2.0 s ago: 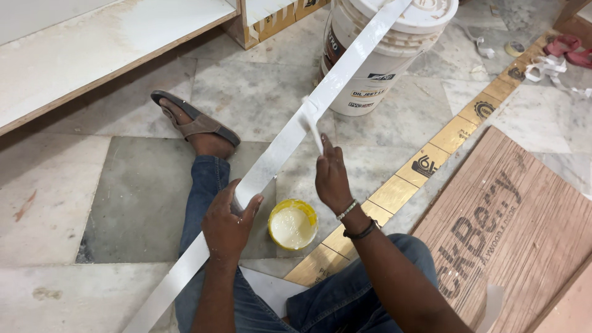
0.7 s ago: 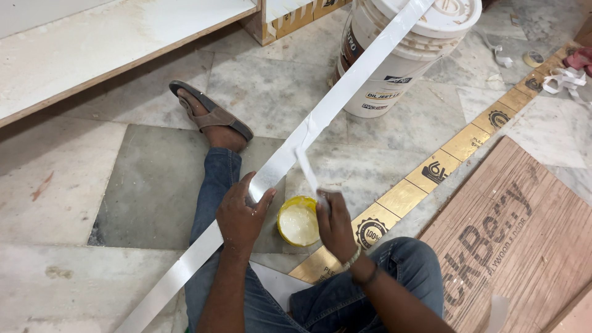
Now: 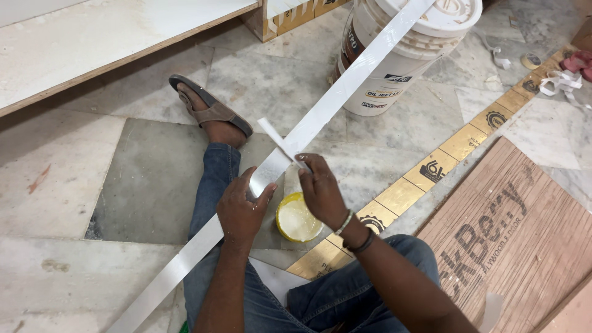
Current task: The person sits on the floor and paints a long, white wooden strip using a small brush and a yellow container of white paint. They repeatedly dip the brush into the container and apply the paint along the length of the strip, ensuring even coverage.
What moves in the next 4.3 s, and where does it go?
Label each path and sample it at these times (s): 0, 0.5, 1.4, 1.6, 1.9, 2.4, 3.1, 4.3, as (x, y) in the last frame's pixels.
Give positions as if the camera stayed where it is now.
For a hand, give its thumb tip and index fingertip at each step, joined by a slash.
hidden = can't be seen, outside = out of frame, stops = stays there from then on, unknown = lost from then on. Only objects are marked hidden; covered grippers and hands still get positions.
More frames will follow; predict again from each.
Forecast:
long white strip: (269, 171) (268, 172) (266, 177) (264, 178) (266, 179) (262, 182) (262, 177) (316, 119)
small flat white applicator stick: (282, 143) (337, 164) (301, 170) (297, 203) (334, 143) (284, 159) (279, 160) (325, 130)
left hand: (275, 185)/(253, 168) (273, 187)/(251, 170) (270, 195)/(252, 168) (268, 195)/(252, 168) (269, 195)/(252, 169) (272, 195)/(239, 163) (273, 191)/(232, 157) (302, 160)/(282, 132)
right hand: (307, 166)/(306, 153) (333, 189)/(332, 180) (306, 195)/(310, 188) (313, 227)/(314, 221) (340, 173)/(340, 160) (295, 192)/(297, 178) (307, 190)/(303, 175) (303, 154)/(302, 158)

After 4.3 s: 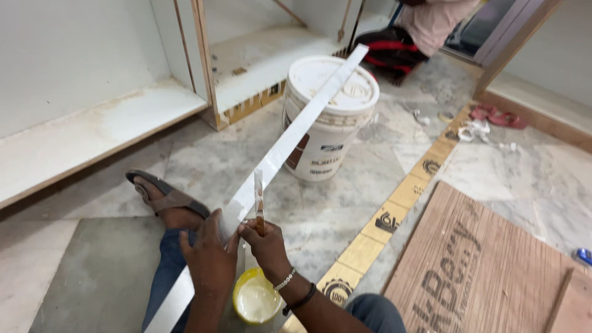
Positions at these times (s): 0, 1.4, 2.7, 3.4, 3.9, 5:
long white strip: (248, 194) (191, 270) (191, 266) (202, 253) stops
small flat white applicator stick: (260, 202) (267, 278) (278, 294) (282, 289) (285, 290) (253, 208)
left hand: (240, 233)/(217, 211) (194, 291)/(167, 275) (193, 290)/(166, 276) (194, 287)/(170, 273) stops
right hand: (242, 227)/(242, 231) (279, 287)/(273, 280) (302, 302)/(289, 309) (300, 306)/(287, 321) (298, 305)/(287, 314) (265, 226)/(262, 218)

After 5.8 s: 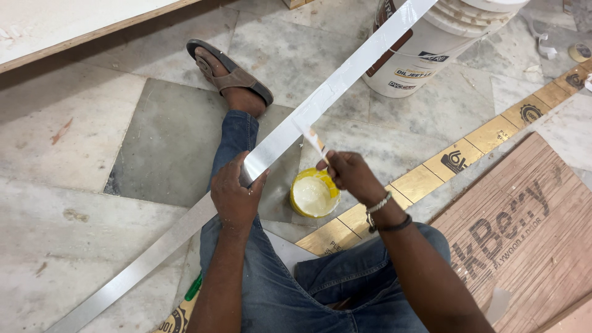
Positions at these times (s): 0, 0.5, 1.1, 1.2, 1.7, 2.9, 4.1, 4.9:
long white strip: (274, 145) (274, 145) (277, 144) (276, 144) (276, 146) (282, 137) (277, 143) (284, 134)
small flat white applicator stick: (315, 143) (364, 90) (340, 98) (324, 128) (357, 88) (342, 93) (295, 117) (267, 136)
left hand: (267, 173)/(245, 154) (267, 173)/(245, 154) (269, 172)/(248, 153) (269, 171)/(248, 151) (271, 172)/(249, 152) (289, 153)/(266, 130) (284, 159)/(262, 130) (279, 162)/(257, 127)
right hand: (330, 153)/(320, 171) (374, 117)/(373, 110) (345, 130)/(347, 123) (336, 157)/(337, 149) (361, 116)/(362, 113) (349, 121)/(349, 113) (306, 148)/(308, 137) (282, 166)/(283, 153)

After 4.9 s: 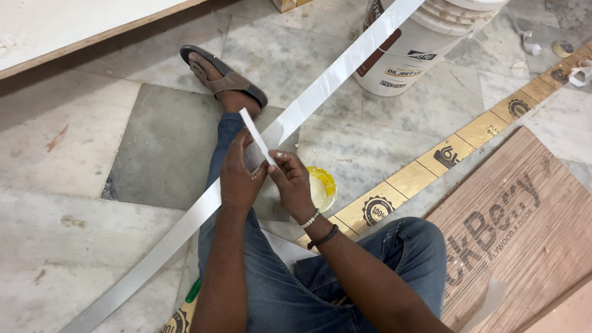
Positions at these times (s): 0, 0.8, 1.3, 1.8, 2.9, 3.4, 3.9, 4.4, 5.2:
long white strip: (274, 135) (266, 145) (263, 150) (261, 152) (256, 153) (254, 151) (245, 162) (238, 170) (242, 174)
small flat white applicator stick: (257, 138) (330, 101) (287, 151) (320, 112) (258, 145) (292, 169) (271, 135) (323, 112) (356, 196)
left hand: (270, 163)/(247, 129) (266, 166)/(250, 140) (270, 166)/(249, 137) (268, 170)/(247, 136) (269, 166)/(227, 130) (270, 160)/(221, 127) (251, 191)/(220, 151) (237, 201)/(220, 172) (244, 202)/(221, 175)
right hand: (273, 167)/(274, 154) (337, 131)/(336, 122) (296, 178)/(297, 164) (328, 140)/(329, 134) (287, 165)/(283, 153) (303, 188)/(304, 172) (272, 171)/(275, 154) (332, 140)/(330, 132) (371, 215)/(368, 203)

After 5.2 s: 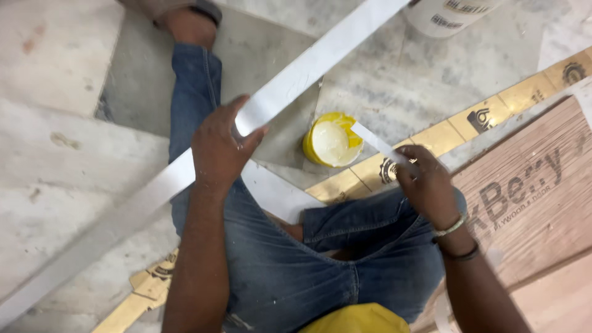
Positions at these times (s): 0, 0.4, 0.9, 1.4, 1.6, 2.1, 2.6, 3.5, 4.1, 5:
long white strip: (266, 104) (263, 109) (265, 107) (267, 104) (266, 105) (263, 109) (257, 112) (259, 111) (262, 108) (303, 79)
small flat white applicator stick: (381, 146) (337, 151) (356, 160) (359, 159) (358, 140) (300, 111) (291, 130) (291, 96) (287, 73) (315, 49)
left hand: (265, 135)/(244, 101) (266, 135)/(244, 100) (263, 135)/(242, 102) (262, 132)/(242, 100) (264, 131)/(244, 99) (271, 131)/(248, 94) (256, 136)/(240, 83) (262, 133)/(238, 83) (263, 131)/(241, 84) (303, 110)/(279, 59)
right hand: (394, 168)/(393, 155) (350, 155)/(343, 147) (373, 177)/(367, 168) (373, 171)/(349, 176) (367, 160)/(344, 152) (304, 143)/(311, 124) (307, 151)/(300, 152) (307, 133)/(306, 123) (297, 118)/(300, 109) (324, 96)/(327, 92)

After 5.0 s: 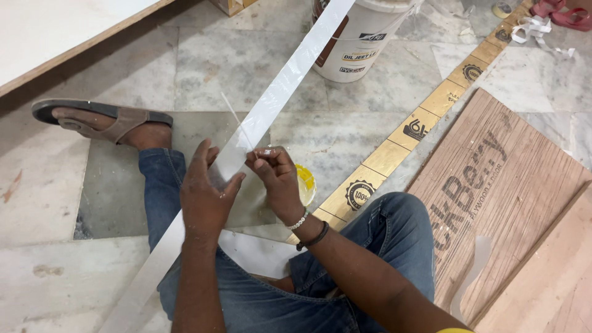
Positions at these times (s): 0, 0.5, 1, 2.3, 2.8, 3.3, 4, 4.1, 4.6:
long white strip: (233, 154) (224, 160) (217, 171) (199, 184) (231, 167) (263, 142) (256, 163) (254, 173) (236, 188)
small flat white applicator stick: (239, 124) (289, 135) (247, 132) (242, 160) (297, 138) (333, 111) (296, 126) (290, 141) (253, 173)
left hand: (242, 180)/(205, 143) (216, 197)/(193, 176) (216, 198)/(190, 177) (208, 200)/(175, 171) (213, 207)/(182, 174) (229, 202)/(185, 140) (241, 206)/(202, 138) (243, 212)/(204, 150) (244, 214)/(193, 151)
right hand: (259, 161)/(261, 156) (299, 153)/(300, 150) (268, 159)/(268, 156) (255, 194)/(259, 188) (305, 172)/(306, 167) (335, 150)/(337, 145) (309, 156)/(311, 152) (300, 165)/(303, 162) (271, 213)/(273, 202)

